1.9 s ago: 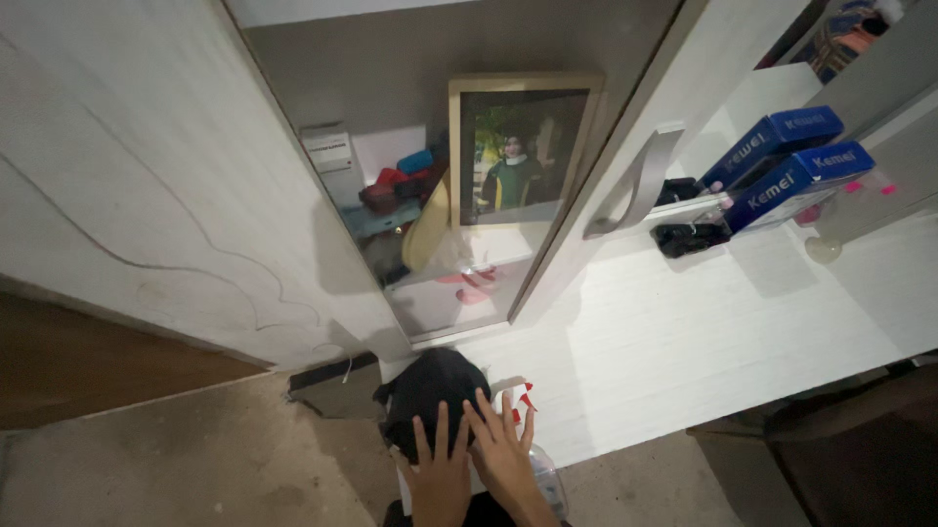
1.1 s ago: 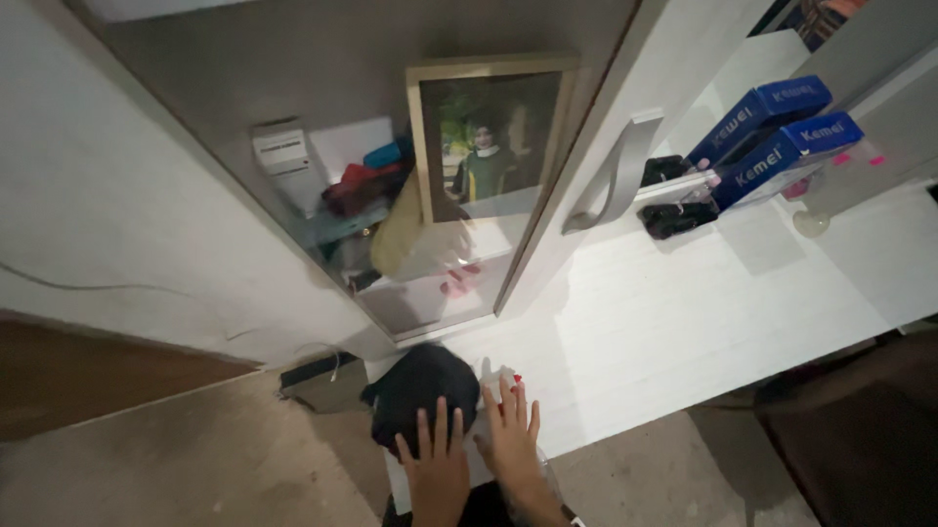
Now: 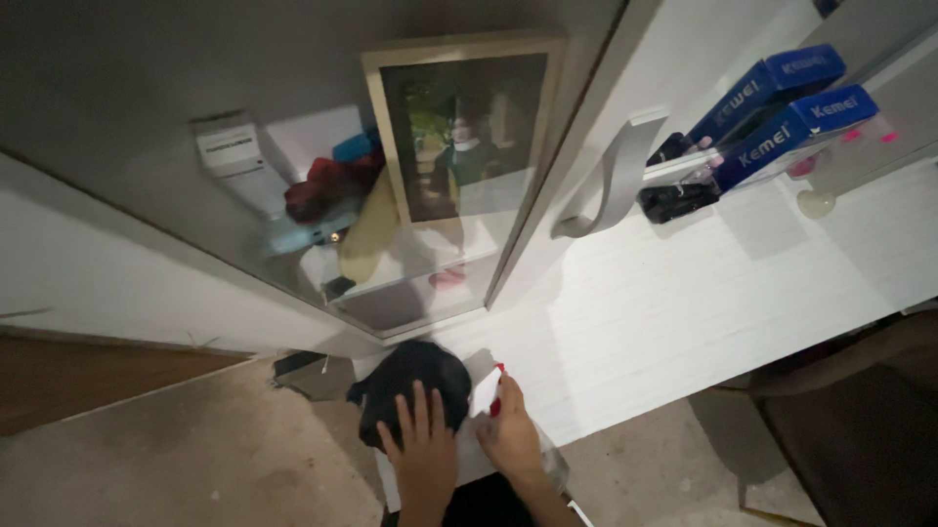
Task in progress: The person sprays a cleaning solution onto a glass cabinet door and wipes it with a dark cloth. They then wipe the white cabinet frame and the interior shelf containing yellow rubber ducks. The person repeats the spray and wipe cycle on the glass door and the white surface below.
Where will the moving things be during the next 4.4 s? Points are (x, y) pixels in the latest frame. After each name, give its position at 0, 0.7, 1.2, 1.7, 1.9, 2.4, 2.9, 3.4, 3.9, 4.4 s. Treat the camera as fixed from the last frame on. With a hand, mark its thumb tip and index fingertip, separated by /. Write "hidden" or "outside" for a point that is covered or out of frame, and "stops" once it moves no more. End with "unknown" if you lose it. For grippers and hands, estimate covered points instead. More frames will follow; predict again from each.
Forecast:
clear spray bottle with white and red trigger: (506, 422) (458, 440) (444, 421) (464, 432) (467, 433) (386, 401) hidden hidden hidden hidden
left hand: (452, 431)/(432, 390) (394, 419)/(370, 384) (399, 397)/(367, 373) (434, 400)/(376, 387) (431, 398)/(386, 394) (87, 306)/outside unknown
right hand: (484, 425)/(508, 373) (433, 411)/(446, 378) (426, 402)/(434, 376) (446, 419)/(452, 391) (444, 418)/(449, 389) (378, 328)/(366, 240) unknown

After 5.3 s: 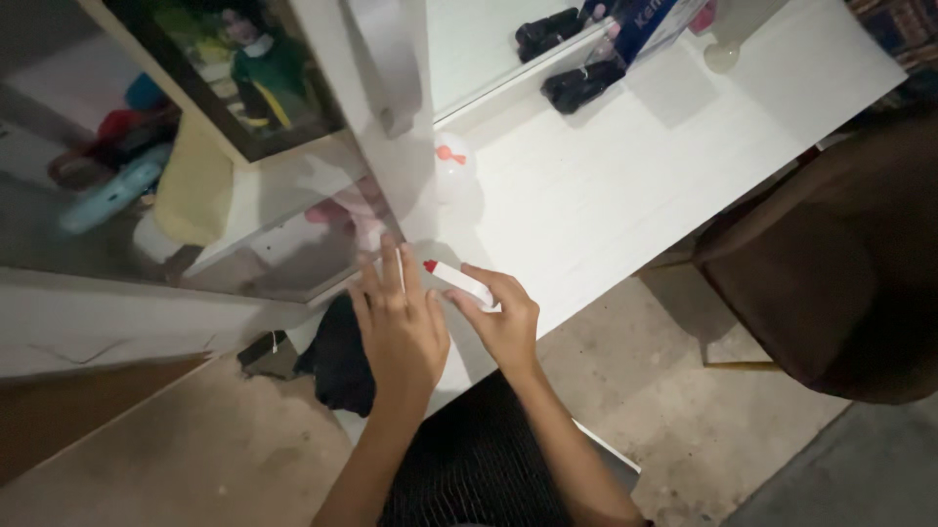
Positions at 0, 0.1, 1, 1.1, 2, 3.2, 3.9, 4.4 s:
clear spray bottle with white and red trigger: (466, 297) (479, 285) (483, 259) stops
dark cloth with red and white stripes: (342, 356) (342, 356) (342, 356) (370, 347) (253, 337) hidden hidden hidden
left hand: (434, 297)/(401, 251) (445, 289)/(418, 246) (368, 340)/(338, 311) (362, 352)/(332, 325) unknown
right hand: (451, 291)/(469, 262) (466, 280)/(484, 258) (435, 321)/(443, 292) (403, 339)/(409, 311) (174, 278)/(204, 283) unknown

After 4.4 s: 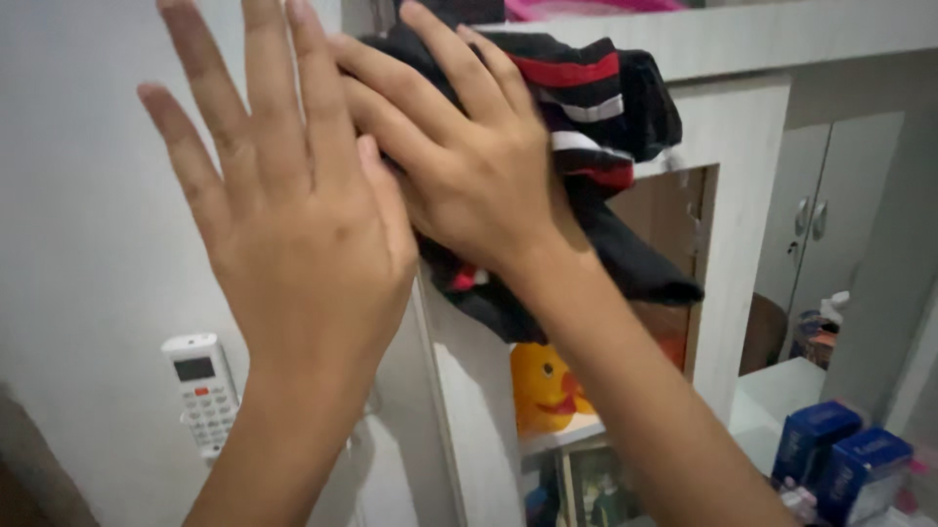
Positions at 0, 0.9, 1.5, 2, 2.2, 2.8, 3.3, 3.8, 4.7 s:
dark cloth with red and white stripes: (550, 168) (554, 271) (561, 269) (589, 187) (607, 207) (584, 195) (575, 173) (622, 203) (591, 286)
left hand: (367, 143)/(294, 10) (334, 226)/(279, 133) (360, 256)/(315, 173) (358, 231)/(313, 149) (385, 231)/(335, 149) (372, 149)/(308, 67) (390, 139)/(338, 43) (399, 152)/(358, 65) (420, 207)/(398, 118)
right hand: (388, 140)/(362, 88) (437, 292)/(408, 262) (460, 214)/(440, 193) (448, 123)/(450, 57) (486, 159)/(482, 90) (498, 105)/(493, 46) (488, 97)/(475, 33) (489, 151)/(472, 120) (530, 295)/(511, 221)

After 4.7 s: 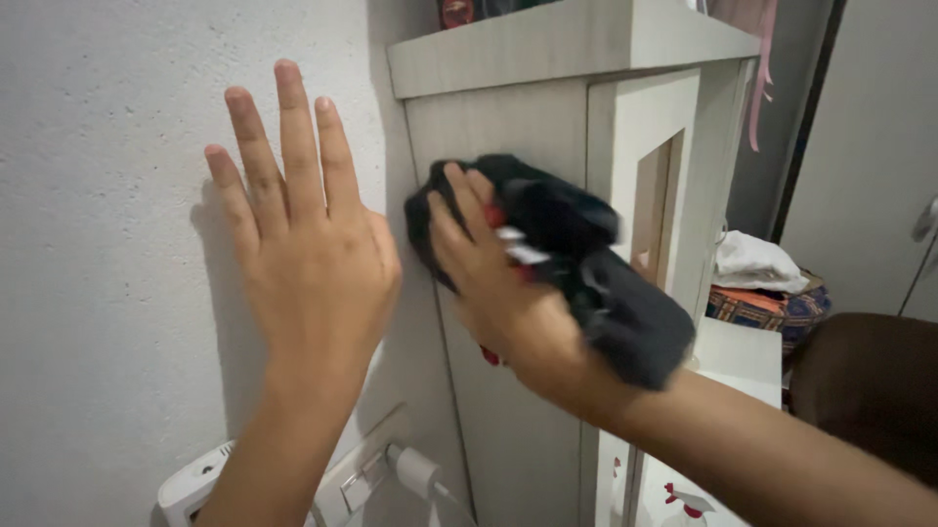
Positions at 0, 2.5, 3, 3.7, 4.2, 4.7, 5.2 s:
dark cloth with red and white stripes: (550, 256) (523, 227) (548, 213) (556, 210) (600, 145) (600, 151) (580, 250)
left hand: (347, 205)/(319, 104) (371, 220)/(313, 123) (418, 220)/(380, 95) (437, 175)/(381, 40) (465, 157)/(409, 18) (509, 148)/(472, 39) (502, 182)/(466, 95)
right hand: (474, 281)/(446, 211) (468, 164)/(484, 121) (495, 217)/(497, 144) (515, 172)/(537, 117) (604, 54)/(642, 17) (596, 82)/(629, 51) (533, 225)/(554, 171)

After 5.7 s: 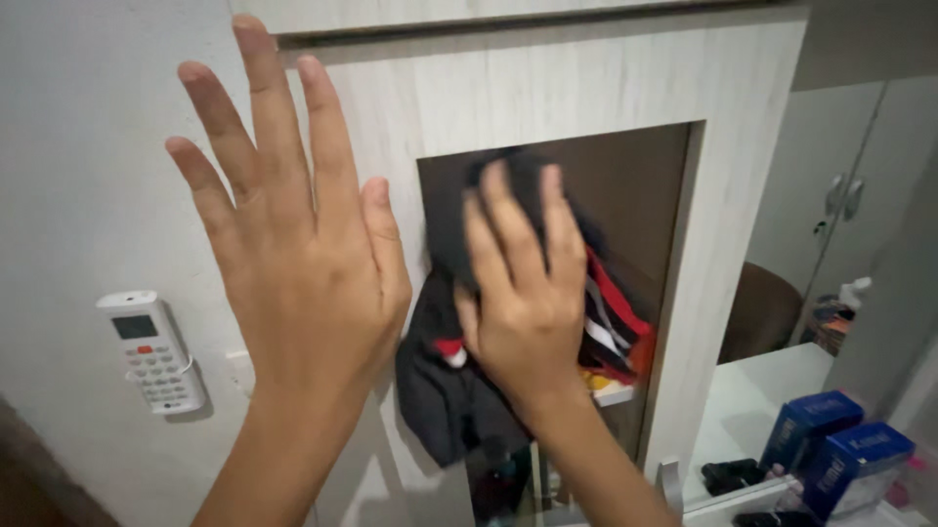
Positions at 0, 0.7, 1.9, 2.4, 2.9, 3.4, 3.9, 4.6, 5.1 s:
dark cloth with red and white stripes: (513, 307) (604, 279) (631, 366) (595, 269) (522, 386) (462, 324) (496, 172) (612, 376) (628, 286)
left hand: (372, 190)/(307, 69) (496, 186)/(462, 64) (492, 193)/(454, 75) (484, 168)/(436, 39) (440, 181)/(386, 52) (333, 220)/(273, 108) (412, 139)/outside (474, 289)/(438, 209) (467, 317)/(441, 245)
right hand: (468, 259)/(482, 199) (578, 204)/(630, 144) (606, 305)/(667, 270) (557, 178)/(629, 153) (478, 332)/(498, 286) (367, 313)/(380, 231) (404, 108)/(406, 44) (609, 316)/(645, 268) (612, 236)/(647, 184)

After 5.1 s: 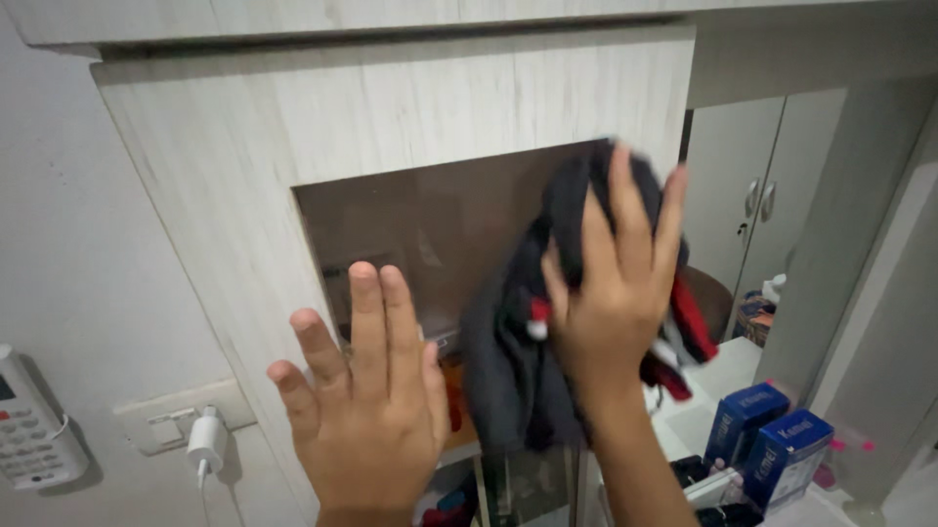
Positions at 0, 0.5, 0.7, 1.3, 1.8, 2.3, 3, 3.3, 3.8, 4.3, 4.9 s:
dark cloth with red and white stripes: (575, 305) (565, 402) (560, 271) (500, 377) (495, 365) (493, 417) (465, 493) (405, 317) outside (373, 493) (492, 433)
left hand: (420, 351)/(386, 281) (389, 364)/(353, 299) (387, 359)/(344, 290) (380, 347)/(333, 272) (358, 337)/(304, 258) (355, 343)/(309, 274) (357, 386)/(292, 319) (341, 415)/(267, 342) (318, 449)/(246, 380) (338, 498)/(268, 424) (394, 476)/(328, 404)
right hand: (555, 257)/(582, 206) (542, 338)/(570, 296) (526, 199)/(563, 163) (468, 318)/(488, 278) (477, 307)/(502, 271) (437, 393)/(450, 342) (413, 455)/(413, 415) (355, 288)/(378, 220) (333, 492)/(342, 452) (291, 450)/(289, 401) (481, 364)/(496, 325)

